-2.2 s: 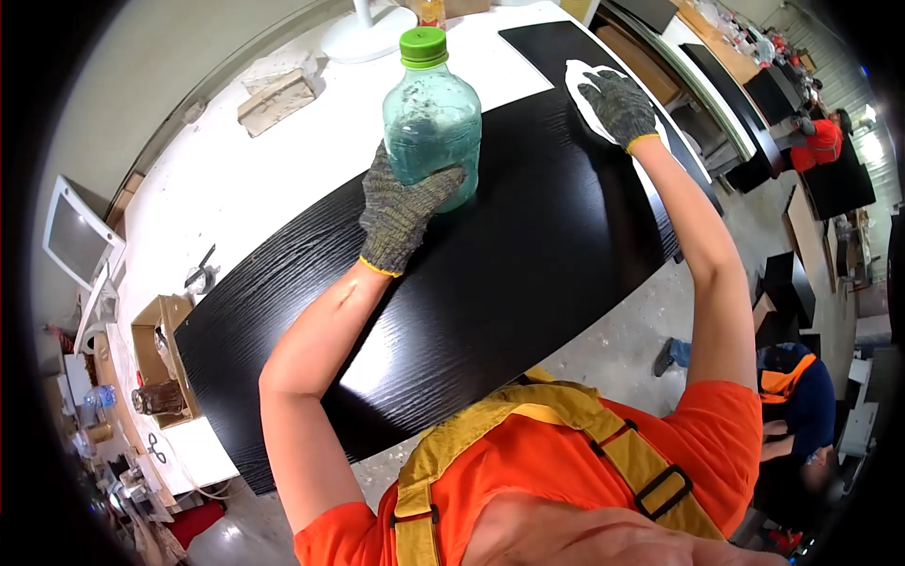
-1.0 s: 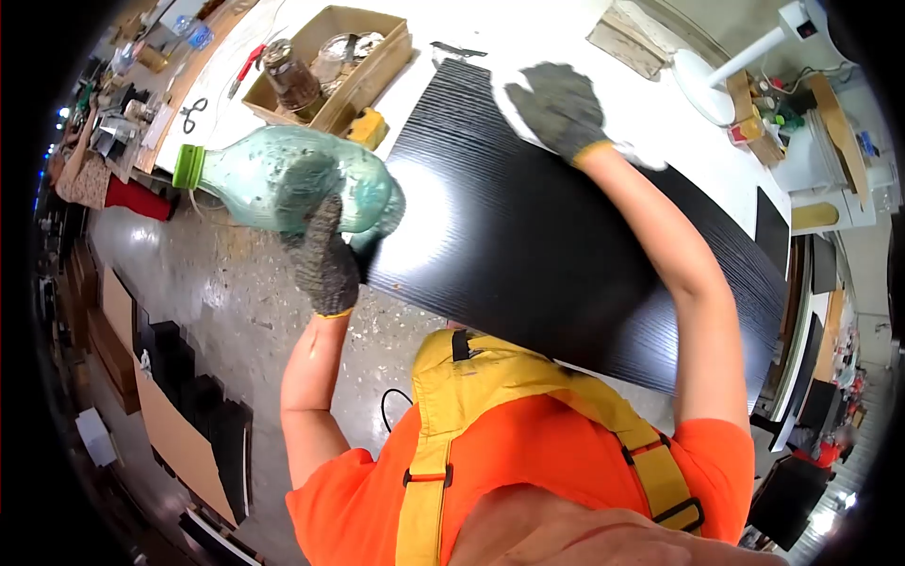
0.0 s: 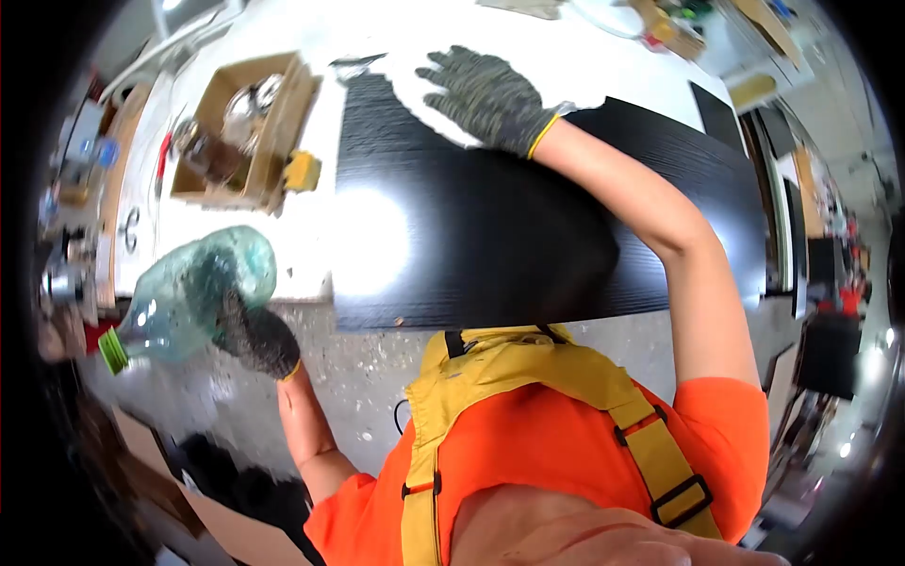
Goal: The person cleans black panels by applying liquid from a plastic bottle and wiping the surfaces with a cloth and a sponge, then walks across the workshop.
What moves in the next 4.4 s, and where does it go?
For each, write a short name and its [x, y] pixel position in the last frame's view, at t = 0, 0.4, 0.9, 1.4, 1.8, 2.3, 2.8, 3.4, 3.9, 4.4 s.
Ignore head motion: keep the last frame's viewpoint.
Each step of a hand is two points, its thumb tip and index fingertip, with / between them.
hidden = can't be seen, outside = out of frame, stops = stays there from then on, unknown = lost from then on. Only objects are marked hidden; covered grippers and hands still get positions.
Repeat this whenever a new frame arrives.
green plastic bottle: [191, 294] [214, 240] [573, 41] [519, 32] [522, 33] [529, 30] [425, 41] [399, 73] [223, 50] [516, 18]
white cloth: [452, 92] [748, 193] [538, 262] [764, 279] [721, 282] [691, 285] [673, 203] [739, 227] [449, 243] [606, 202]
left hand: [239, 297]/[228, 277] [262, 247]/[224, 218] [573, 69]/[557, 50] [531, 59]/[513, 30] [532, 57]/[513, 30] [535, 58]/[520, 31] [432, 65]/[424, 44] [403, 48]/[380, 27] [257, 70]/[253, 52] [536, 54]/[511, 27]
right hand: [429, 121]/[414, 92] [730, 182]/[729, 166] [507, 351]/[483, 314] [759, 277]/[766, 269] [688, 316]/[709, 282] [657, 327]/[677, 294] [657, 210]/[656, 182] [723, 196]/[731, 181] [427, 311]/[387, 277] [574, 253]/[560, 207]

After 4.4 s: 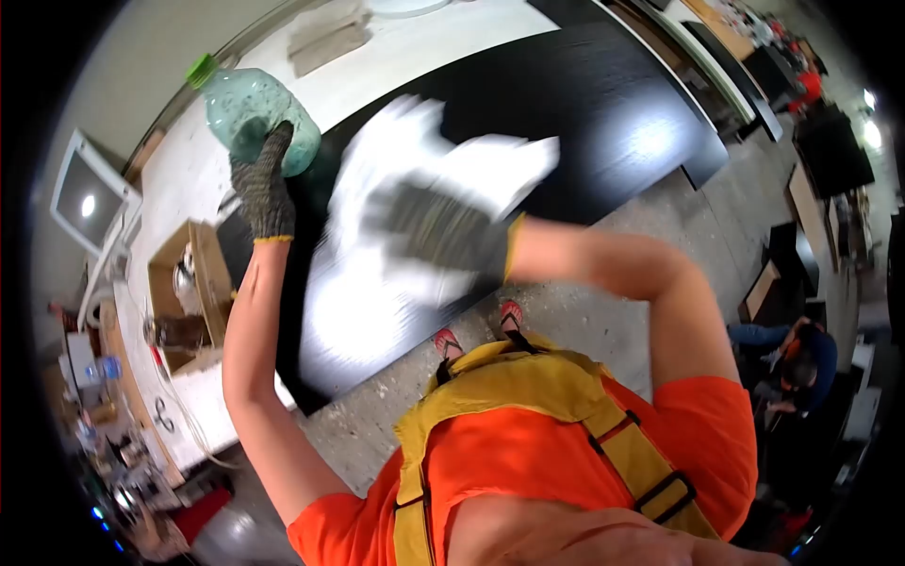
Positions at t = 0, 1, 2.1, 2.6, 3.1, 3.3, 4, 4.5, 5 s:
green plastic bottle: [254, 117] [297, 65] [299, 67] [301, 72] [315, 115] [254, 225] [260, 438] [249, 400] [242, 385]
white cloth: [424, 191] [448, 101] [613, 131] [682, 140] [663, 83] [614, 70] [256, 252] [249, 246] [323, 229]
left hand: [283, 131]/[264, 122] [308, 82]/[302, 79] [311, 78]/[299, 78] [303, 86]/[302, 81] [298, 106]/[289, 96] [239, 196]/[222, 186] [283, 425]/[269, 427] [271, 388]/[260, 397] [265, 372]/[248, 389]
right hand: [422, 256]/[388, 226] [418, 122]/[405, 102] [619, 132]/[607, 116] [668, 146]/[678, 129] [652, 78]/[641, 59] [597, 69]/[584, 48] [262, 268]/[241, 270] [242, 264]/[222, 255] [315, 238]/[290, 219]

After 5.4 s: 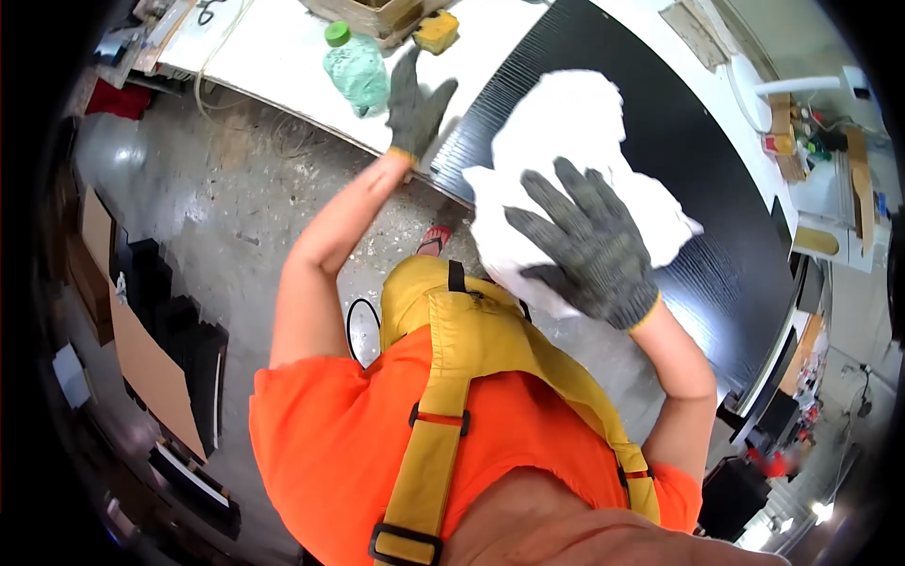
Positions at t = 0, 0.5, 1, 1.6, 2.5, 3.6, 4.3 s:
white cloth: [566, 184] [726, 342] [686, 262] [560, 179] [677, 231] [680, 222] [680, 222]
yellow sponge with black stains: [437, 31] [440, 41] [444, 44] [366, 57] [518, 67] [614, 123] [478, 155]
left hand: [455, 85]/[416, 51] [451, 45]/[422, 11] [447, 46]/[420, 13] [370, 67]/[325, 35] [509, 113]/[428, 20] [608, 181]/[569, 97] [607, 288]/[628, 242]
right hand: [532, 272]/[516, 213] [706, 351]/[730, 335] [657, 290]/[672, 254] [525, 264]/[506, 219] [703, 241]/[714, 206] [629, 125]/[609, 84] [472, 180]/[464, 121]

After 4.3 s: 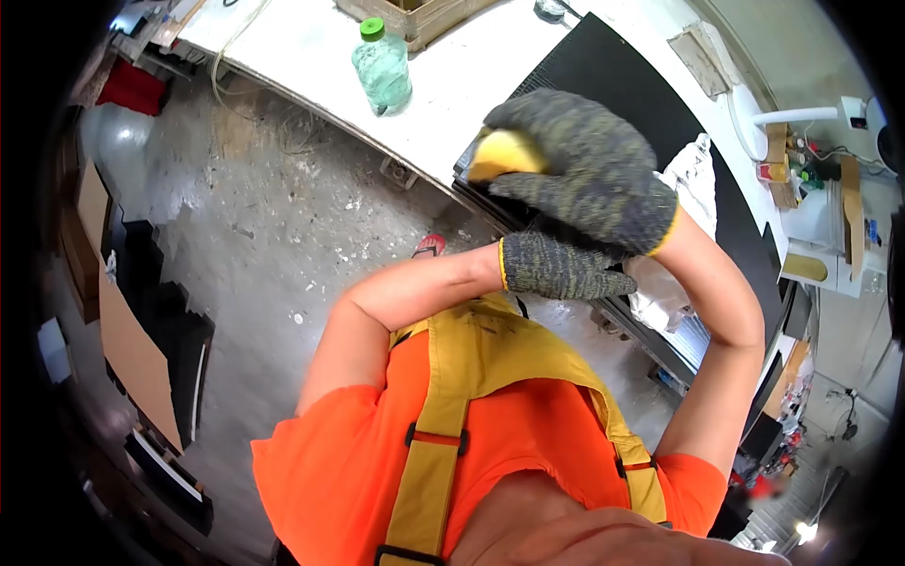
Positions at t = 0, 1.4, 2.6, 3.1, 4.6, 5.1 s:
white cloth: [676, 226] [676, 226] [589, 79] [589, 61] [581, 104] [619, 36]
yellow sponge with black stains: [506, 156] [729, 91] [728, 139] [735, 144] hidden [725, 143]
large black wood-grain panel: [636, 184] [636, 184] [640, 171] [624, 174] hidden [629, 165]
left hand: [612, 291]/[633, 249] [657, 290]/[699, 245] [581, 66]/[592, 32] [577, 56]/[575, 30] [531, 112]/[559, 73] [616, 16]/outside
right hand: [508, 173]/[503, 120] [739, 93]/[733, 82] [731, 148]/[734, 132] [744, 145]/[736, 132] unknown

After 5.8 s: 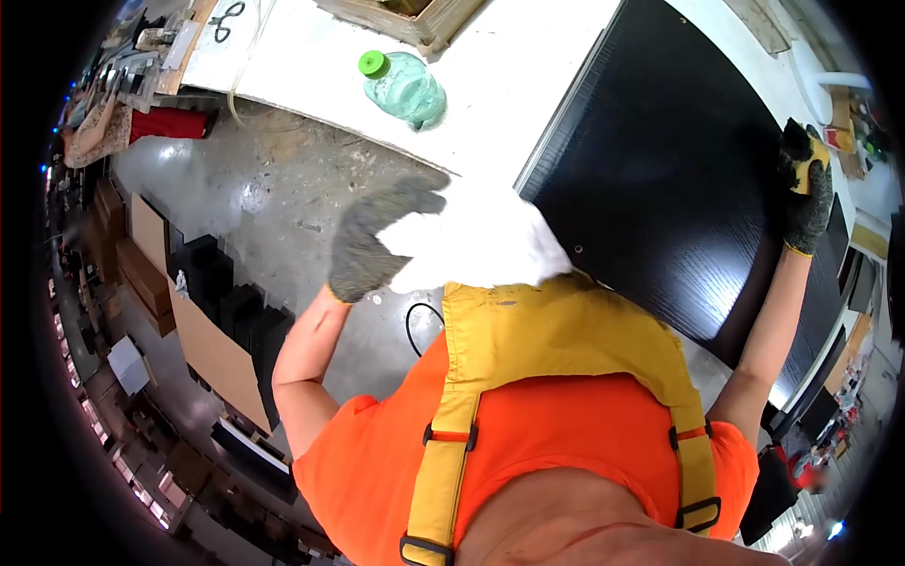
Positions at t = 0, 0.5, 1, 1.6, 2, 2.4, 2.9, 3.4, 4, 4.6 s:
white cloth: [474, 241] [612, 197] [664, 64] [666, 29] [595, 191] [536, 277] [672, 104] [677, 103] [669, 99] [663, 90]
yellow sponge with black stains: [803, 156] [804, 159] [803, 158] [802, 160] [800, 157] [802, 151] [737, 19] outside [807, 138] [838, 221]
large black wood-grain panel: [679, 191] [678, 197] [666, 196] [661, 198] [685, 190] [701, 191] [686, 203] stops
left hand: [435, 244]/[441, 211] [582, 235]/[635, 205] [647, 79]/[676, 71] [668, 31]/outside [575, 205]/[623, 152] [515, 282]/[562, 240] [671, 93]/[687, 51] [668, 86]/[683, 48] [648, 78]/[669, 38] [632, 66]/[671, 46]
right hand: [813, 161]/[803, 130] [816, 163]/[810, 131] [818, 163]/[806, 128] [817, 165]/[805, 128] [819, 163]/[807, 128] [820, 155]/[806, 119] [723, 23]/outside outside [808, 133]/[801, 150] [843, 224]/[840, 221]

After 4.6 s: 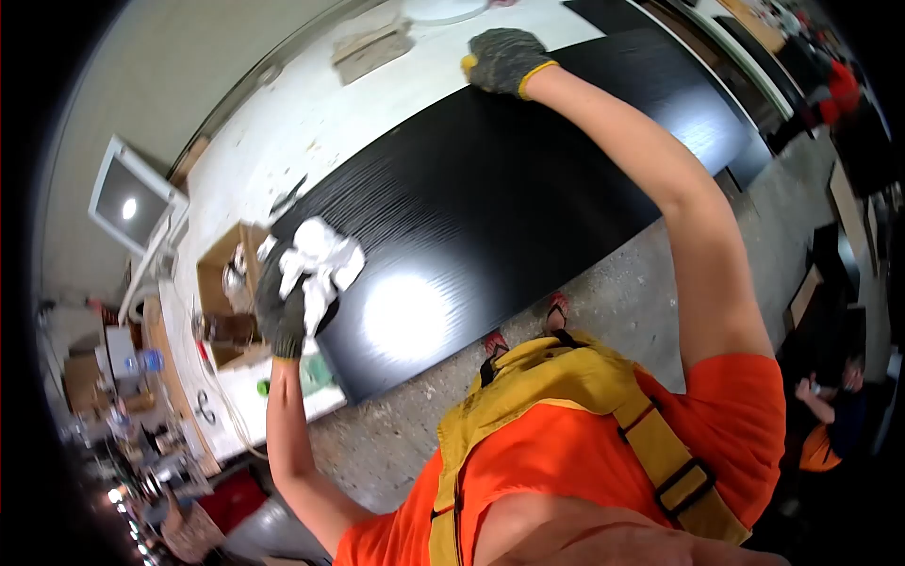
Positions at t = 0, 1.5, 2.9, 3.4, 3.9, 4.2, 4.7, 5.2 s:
white cloth: [317, 265] [627, 121] [631, 128] [620, 133] [466, 189] [388, 238] [394, 252] [390, 239]
yellow sponge with black stains: [477, 67] [671, 25] [762, 157] [731, 193] [648, 256] [556, 324] [406, 408] [342, 433]
left hand: [296, 283]/[285, 256] [626, 130]/[629, 99] [627, 128]/[630, 100] [617, 129]/[613, 99] [445, 189]/[437, 151] [369, 243]/[355, 207] [373, 245]/[352, 214] [372, 243]/[350, 206]
right hand: [474, 62]/[483, 59] [668, 25]/[670, 29] [758, 157]/[765, 142] [722, 196]/[730, 177] [638, 263]/[646, 238] [547, 331]/[543, 310] [413, 420]/[393, 396] [363, 443]/[350, 427]

